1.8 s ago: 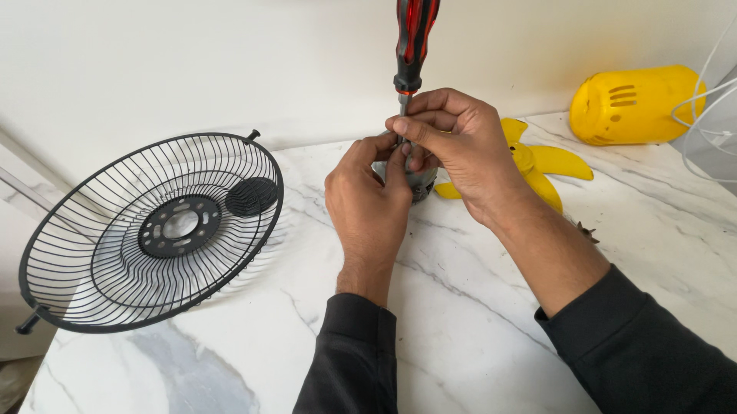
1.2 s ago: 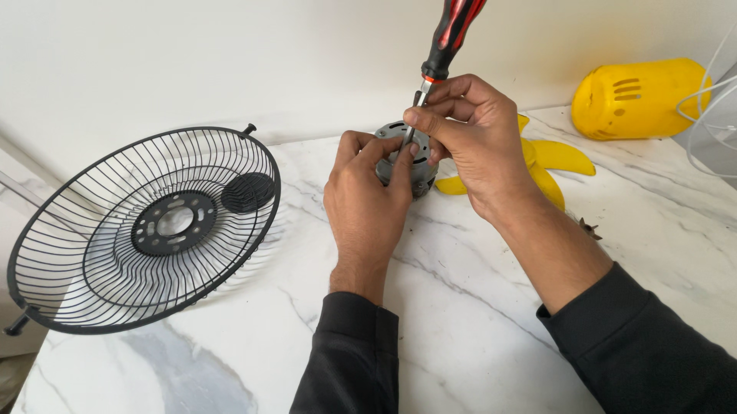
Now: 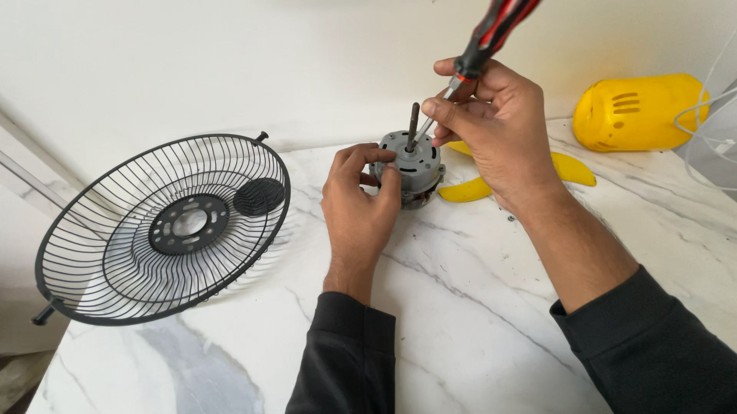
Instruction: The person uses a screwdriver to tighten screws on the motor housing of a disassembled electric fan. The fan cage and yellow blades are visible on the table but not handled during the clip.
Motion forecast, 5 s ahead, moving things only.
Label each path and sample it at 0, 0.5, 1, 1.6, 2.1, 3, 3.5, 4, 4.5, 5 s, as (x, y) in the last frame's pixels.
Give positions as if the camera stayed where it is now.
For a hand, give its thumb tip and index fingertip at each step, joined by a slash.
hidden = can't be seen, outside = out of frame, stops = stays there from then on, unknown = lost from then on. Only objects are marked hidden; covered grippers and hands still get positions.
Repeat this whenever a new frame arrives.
red and black screwdriver: (476, 58) (500, 91) (485, 106) (491, 102) (496, 96) (494, 101) (519, 92) (517, 95) (523, 89) (519, 96)
left hand: (390, 169)/(391, 158) (390, 162)/(387, 156) (392, 167)/(384, 158) (397, 167)/(390, 158) (393, 169)/(394, 158) (390, 161)/(392, 155) (425, 167)/(387, 129) (437, 196)/(383, 130) (414, 192)/(380, 128) (404, 182)/(385, 131)
right hand: (427, 105)/(433, 73) (432, 110)/(435, 93) (417, 126)/(422, 112) (430, 122)/(431, 117) (436, 117)/(439, 110) (433, 124)/(436, 107) (460, 104)/(464, 93) (463, 108)/(470, 96) (469, 103)/(477, 87) (469, 109)/(477, 95)

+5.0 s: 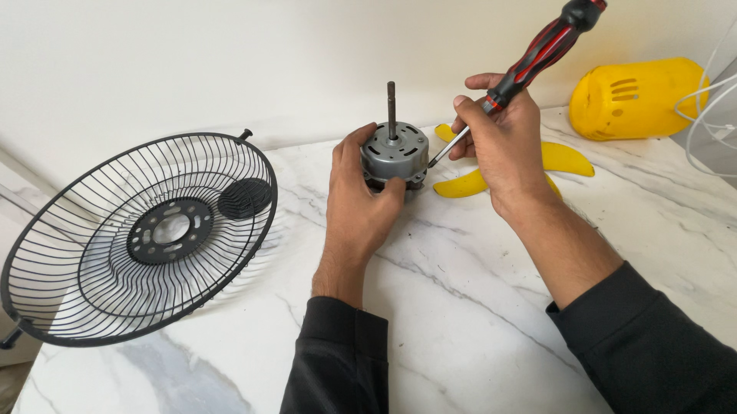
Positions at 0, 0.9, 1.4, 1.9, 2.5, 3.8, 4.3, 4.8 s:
red and black screwdriver: (510, 86) (510, 86) (511, 85) (513, 77) (488, 70) (459, 49) (459, 52) (451, 54)
left hand: (393, 179)/(372, 126) (407, 170)/(366, 141) (401, 170)/(376, 138) (421, 174)/(390, 138) (420, 168)/(386, 140) (417, 158)/(410, 154) (418, 160)/(412, 152) (415, 157)/(410, 145)
right hand: (458, 101)/(466, 86) (458, 100)/(467, 86) (459, 97)/(468, 83) (465, 81)/(468, 75) (438, 76)/(443, 65) (432, 70)/(442, 67) (458, 63)/(455, 56) (440, 74)/(440, 55)

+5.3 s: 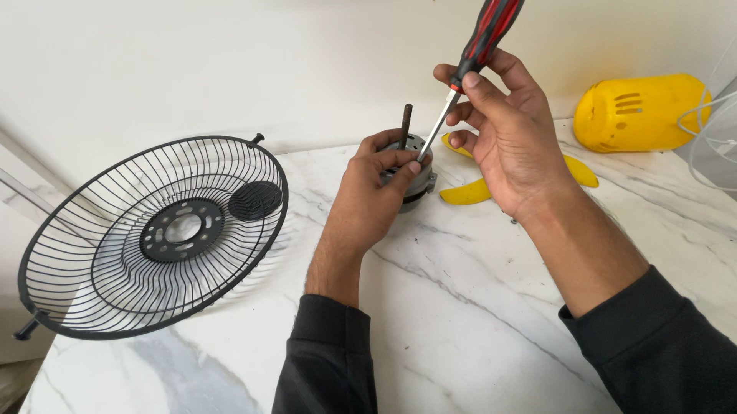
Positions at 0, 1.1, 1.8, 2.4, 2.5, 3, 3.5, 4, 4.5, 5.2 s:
red and black screwdriver: (470, 66) (476, 68) (486, 67) (468, 64) (473, 60) (486, 58) (481, 59) (491, 59) (459, 63) (442, 75)
grey metal fan motor: (405, 169) (407, 169) (408, 169) (416, 162) (422, 160) (424, 159) (423, 159) (423, 158) (422, 158) (415, 159)
left hand: (416, 165)/(426, 158) (423, 170)/(418, 159) (430, 170)/(420, 164) (440, 160)/(431, 153) (448, 159)/(439, 156) (446, 161)/(442, 154) (448, 161)/(442, 155) (449, 162)/(442, 153) (448, 160)/(436, 156) (446, 163)/(432, 154)
right hand: (468, 78)/(470, 58) (461, 80)/(460, 65) (458, 80)/(454, 63) (464, 77)/(472, 61) (467, 77)/(475, 60) (480, 71)/(483, 66) (474, 72)/(478, 60) (479, 72)/(484, 58) (473, 73)/(473, 54) (461, 79)/(463, 56)

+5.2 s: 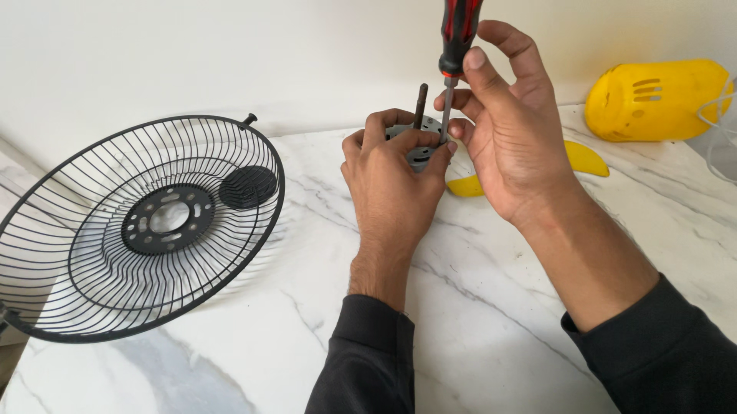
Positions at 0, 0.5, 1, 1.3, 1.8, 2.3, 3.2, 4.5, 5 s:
red and black screwdriver: (453, 53) (465, 49) (482, 41) (494, 30) (483, 34) (487, 31) (501, 37) (506, 102) (502, 103)
left hand: (451, 152)/(435, 142) (449, 152)/(435, 145) (449, 154)/(442, 141) (448, 154)/(440, 145) (442, 154)/(437, 140) (445, 162)/(437, 141) (443, 162)/(428, 147) (405, 145)/(401, 136) (403, 146)/(396, 142)
right hand: (476, 58)/(477, 32) (484, 51)/(477, 24) (488, 46)/(491, 27) (485, 49)/(487, 29) (476, 50)/(486, 18) (484, 48)/(487, 19) (484, 48)/(493, 36) (497, 84)/(498, 83) (492, 84)/(494, 82)

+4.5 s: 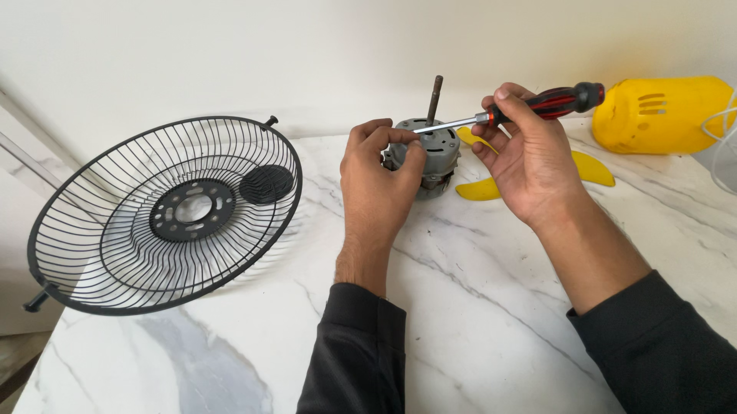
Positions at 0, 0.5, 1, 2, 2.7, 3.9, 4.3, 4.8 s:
red and black screwdriver: (510, 112) (506, 112) (505, 111) (490, 120) stops
left hand: (415, 148)/(412, 140) (413, 149)/(407, 146) (404, 159)/(412, 147) (415, 156)/(418, 143) (410, 155)/(417, 145) (413, 151)/(418, 141) (416, 150)/(415, 145) (421, 158)/(420, 146)
right hand: (502, 94)/(503, 94) (497, 95)/(499, 92) (498, 92)/(501, 93) (482, 104)/(481, 103) (477, 104)/(477, 101) (476, 104)/(477, 101) (474, 108)/(474, 102) (478, 103)/(478, 102)

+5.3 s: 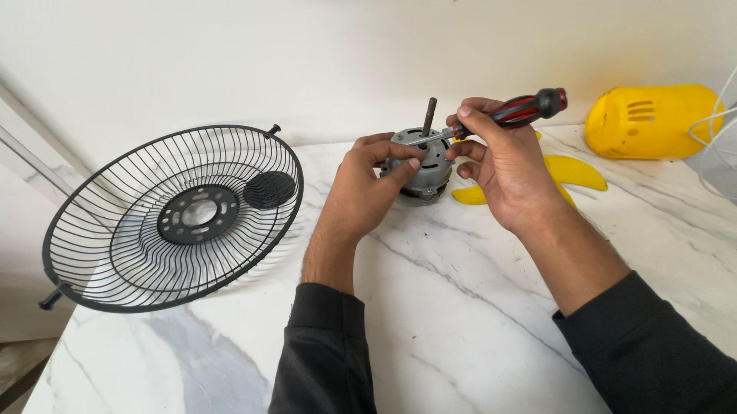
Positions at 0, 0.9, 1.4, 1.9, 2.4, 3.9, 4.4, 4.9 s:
red and black screwdriver: (480, 123) (483, 127) (483, 127) (514, 105) (528, 109) (477, 149) stops
left hand: (415, 164)/(419, 154) (412, 163)/(419, 155) (419, 159)/(421, 148) (414, 153)/(414, 149) (409, 150)/(413, 145) (418, 156)/(421, 147) (421, 158)/(422, 154) (414, 149)/(417, 146)
right hand: (465, 111)/(467, 108) (470, 113)/(470, 111) (470, 111)/(472, 111) (526, 66)/(506, 81) (549, 67)/(517, 87) (481, 107)/(455, 126) stops

